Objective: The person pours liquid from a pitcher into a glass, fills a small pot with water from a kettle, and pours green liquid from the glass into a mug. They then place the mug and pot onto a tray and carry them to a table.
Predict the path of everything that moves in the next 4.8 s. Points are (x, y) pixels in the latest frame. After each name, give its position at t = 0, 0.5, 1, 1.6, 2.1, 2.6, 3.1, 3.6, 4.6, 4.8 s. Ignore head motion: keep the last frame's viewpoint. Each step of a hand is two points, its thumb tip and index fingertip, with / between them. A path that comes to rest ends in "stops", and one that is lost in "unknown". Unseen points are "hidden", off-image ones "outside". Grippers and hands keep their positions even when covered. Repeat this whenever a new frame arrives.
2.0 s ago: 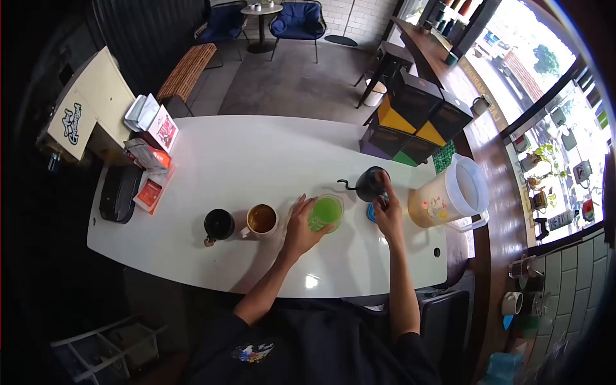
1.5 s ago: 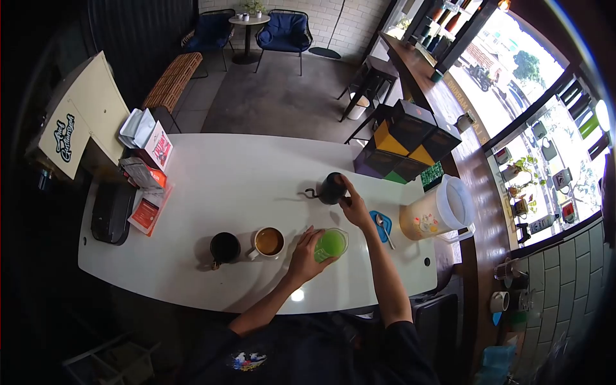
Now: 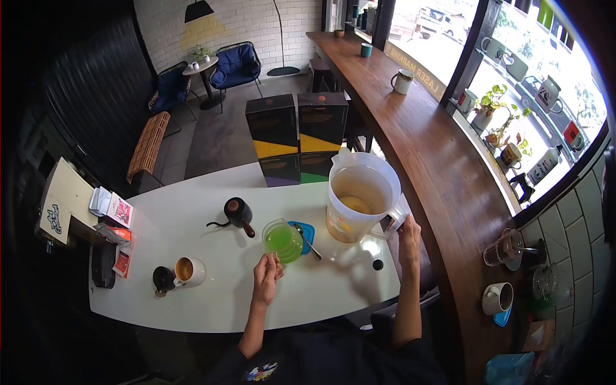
glass jug of green liquid: (283, 242) (303, 219) (291, 210) (281, 205) (266, 217) (267, 217) (272, 213) (271, 213) stops
large translucent plastic pitcher: (360, 198) (360, 198) (363, 198) (339, 191) (323, 194) (325, 193) (328, 192) (326, 192) stops
left hand: (271, 256)/(278, 265) (290, 231)/(296, 241) (279, 219)/(286, 230) (273, 213)/(279, 224) (259, 228)/(267, 237) (260, 229)/(268, 239) (266, 224)/(274, 234) (265, 224)/(272, 234) (261, 226)/(268, 236) (261, 226)/(267, 237)
right hand: (407, 214)/(392, 221) (401, 205)/(394, 224) (410, 196)/(410, 201) (376, 170)/(385, 175) (350, 164)/(362, 180) (356, 166)/(365, 180) (361, 165)/(369, 176) (359, 165)/(369, 179) (351, 166)/(364, 181) (350, 164)/(360, 180)

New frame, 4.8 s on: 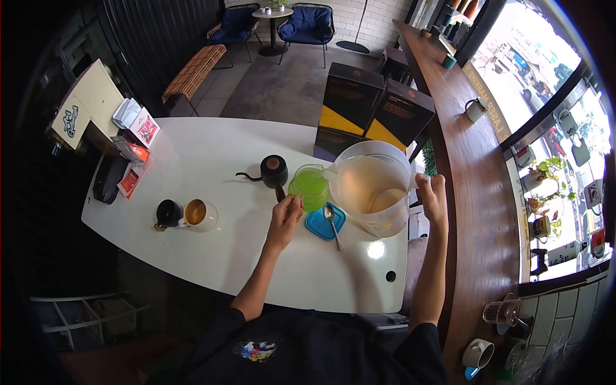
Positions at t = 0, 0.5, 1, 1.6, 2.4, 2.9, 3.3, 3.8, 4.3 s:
glass jug of green liquid: (310, 188) (310, 187) (309, 187) (310, 187) (312, 188) (314, 189) (316, 196) (299, 222) (276, 247)
large translucent plastic pitcher: (372, 187) (371, 186) (371, 186) (371, 185) (370, 185) (376, 186) (401, 196) (407, 207) (408, 210)
right hand: (417, 174)/(417, 192) (416, 174)/(420, 195) (416, 173)/(420, 194) (415, 173)/(418, 191) (416, 171)/(418, 190) (424, 174)/(423, 194) (448, 196)/(443, 209) (456, 220)/(444, 227) (329, 260)/(342, 244)

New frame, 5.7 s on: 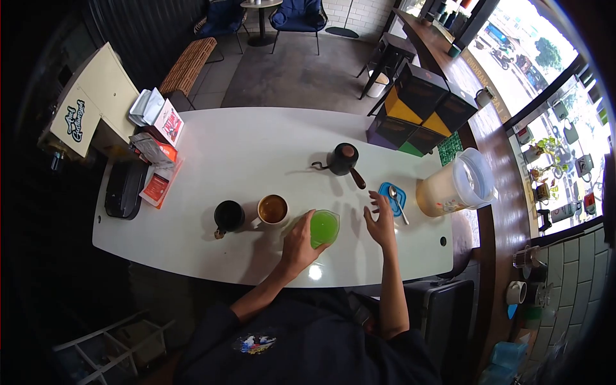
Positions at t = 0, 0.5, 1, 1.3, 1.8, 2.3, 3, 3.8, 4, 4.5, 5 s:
small black gooseneck pot: (343, 159) (348, 164) (390, 221) (387, 234) (387, 235) (388, 237) (391, 244) (426, 359) outside outside outside
black pot lid with wooden knob: (346, 152) (352, 157) (397, 219) (391, 232) (399, 233) (440, 244) stops
left hand: (329, 241)/(315, 209) (332, 236)/(314, 206) (352, 254)/(349, 223) (366, 257)/(364, 254) (377, 251)/(380, 260) (375, 247)/(377, 257) (374, 245)/(377, 262) (419, 356)/(406, 361) outside outside outside
right hand: (365, 209)/(371, 192) (353, 187)/(362, 187) (383, 248)/(387, 253) (374, 260)/(378, 265) (394, 241)/(408, 234) (435, 245)/(446, 246) (441, 262)/(450, 263) (409, 361)/(438, 363) outside outside outside

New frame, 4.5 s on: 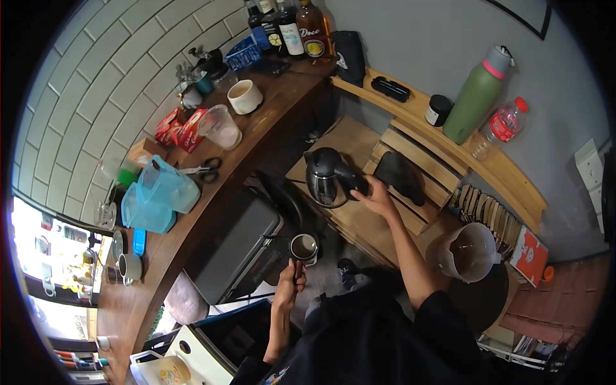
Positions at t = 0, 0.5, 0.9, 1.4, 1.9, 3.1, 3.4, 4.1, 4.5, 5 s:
small black gooseneck pot: (304, 248) (297, 260) (279, 263) (237, 285) (223, 336) (232, 359) (232, 356) (228, 348) stops
black and steel electric kettle: (329, 177) (328, 177) (326, 162) (280, 211) (241, 316) (231, 346) (227, 342) (223, 334) stops
left hand: (289, 260)/(304, 269) (287, 273)/(302, 281) (271, 277)/(287, 286) (232, 300)/(252, 306) (227, 348)/(248, 350) (238, 369)/(257, 366) (237, 365)/(256, 363) (233, 357)/(251, 357) stops
right hand: (352, 193)/(359, 182) (349, 184)/(353, 184) (354, 171)/(357, 171) (314, 206)/(315, 207) (241, 315)/(241, 313) (209, 359)/(208, 350) (205, 356)/(205, 347) (200, 348)/(198, 336) (201, 348)/(198, 336) (206, 348)/(203, 336)

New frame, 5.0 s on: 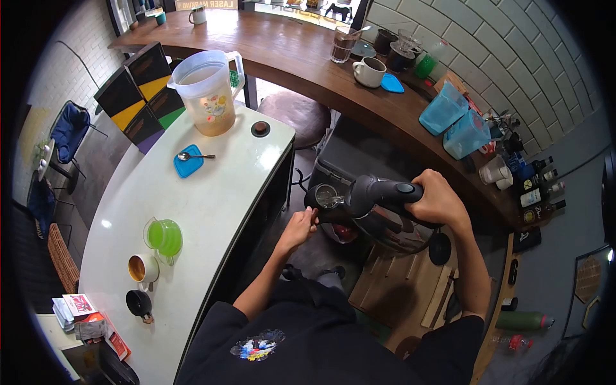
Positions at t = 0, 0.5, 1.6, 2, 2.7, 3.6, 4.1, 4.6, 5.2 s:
small black gooseneck pot: (321, 198) (322, 198) (323, 200) (325, 202) (325, 201) (327, 199) (328, 197) (328, 198) (358, 204)
black and steel electric kettle: (389, 213) (387, 210) (391, 217) (394, 218) (394, 218) (391, 215) (392, 213) (390, 216) (412, 226)
left hand: (309, 205)/(316, 223) (310, 205)/(316, 222) (310, 207)/(317, 225) (311, 209)/(318, 226) (312, 208)/(318, 225) (313, 206)/(319, 224) (314, 205)/(321, 222) (316, 206)/(322, 222) (345, 207)/(347, 226)
right hand: (413, 206)/(414, 199) (410, 203)/(413, 193) (415, 208)/(417, 199) (418, 208)/(420, 198) (416, 211)/(418, 201) (417, 206)/(420, 197) (416, 205)/(419, 197) (413, 210)/(416, 203) (444, 235)/(444, 233)

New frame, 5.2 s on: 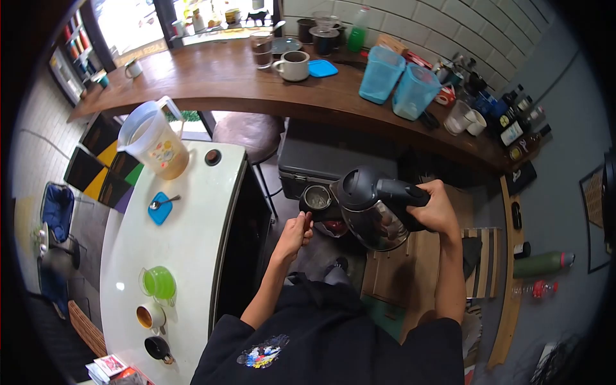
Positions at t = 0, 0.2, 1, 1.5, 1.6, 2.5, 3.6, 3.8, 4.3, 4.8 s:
small black gooseneck pot: (316, 200) (338, 195) (406, 191) (397, 185) (395, 184) (366, 187) (188, 247) (179, 246) (173, 239) (177, 240)
black pot lid with wooden knob: (213, 157) (213, 157) (213, 157) (213, 157) (213, 157) (213, 157) (213, 157) (211, 158) (201, 157) (168, 233)
black and steel electric kettle: (372, 208) (407, 207) (473, 208) (451, 205) (447, 207) (445, 211) hidden hidden hidden hidden
left hand: (303, 208)/(312, 226) (326, 206)/(332, 219) (393, 195)/(396, 209) (386, 193)/(389, 204) (385, 192)/(388, 202) (353, 195)/(358, 209) (188, 264)/(203, 268) (180, 262)/(195, 267) (176, 254)/(191, 255) (181, 254)/(197, 250)
right hand: (411, 207)/(410, 204) (443, 215)/(443, 214) (483, 230)/(481, 231) (459, 224)/(459, 224) (455, 224)/(456, 225) (451, 232)/(463, 233) (215, 162)/(215, 149) (212, 157)/(213, 145) (202, 159)/(203, 150) (173, 237)/(165, 229)

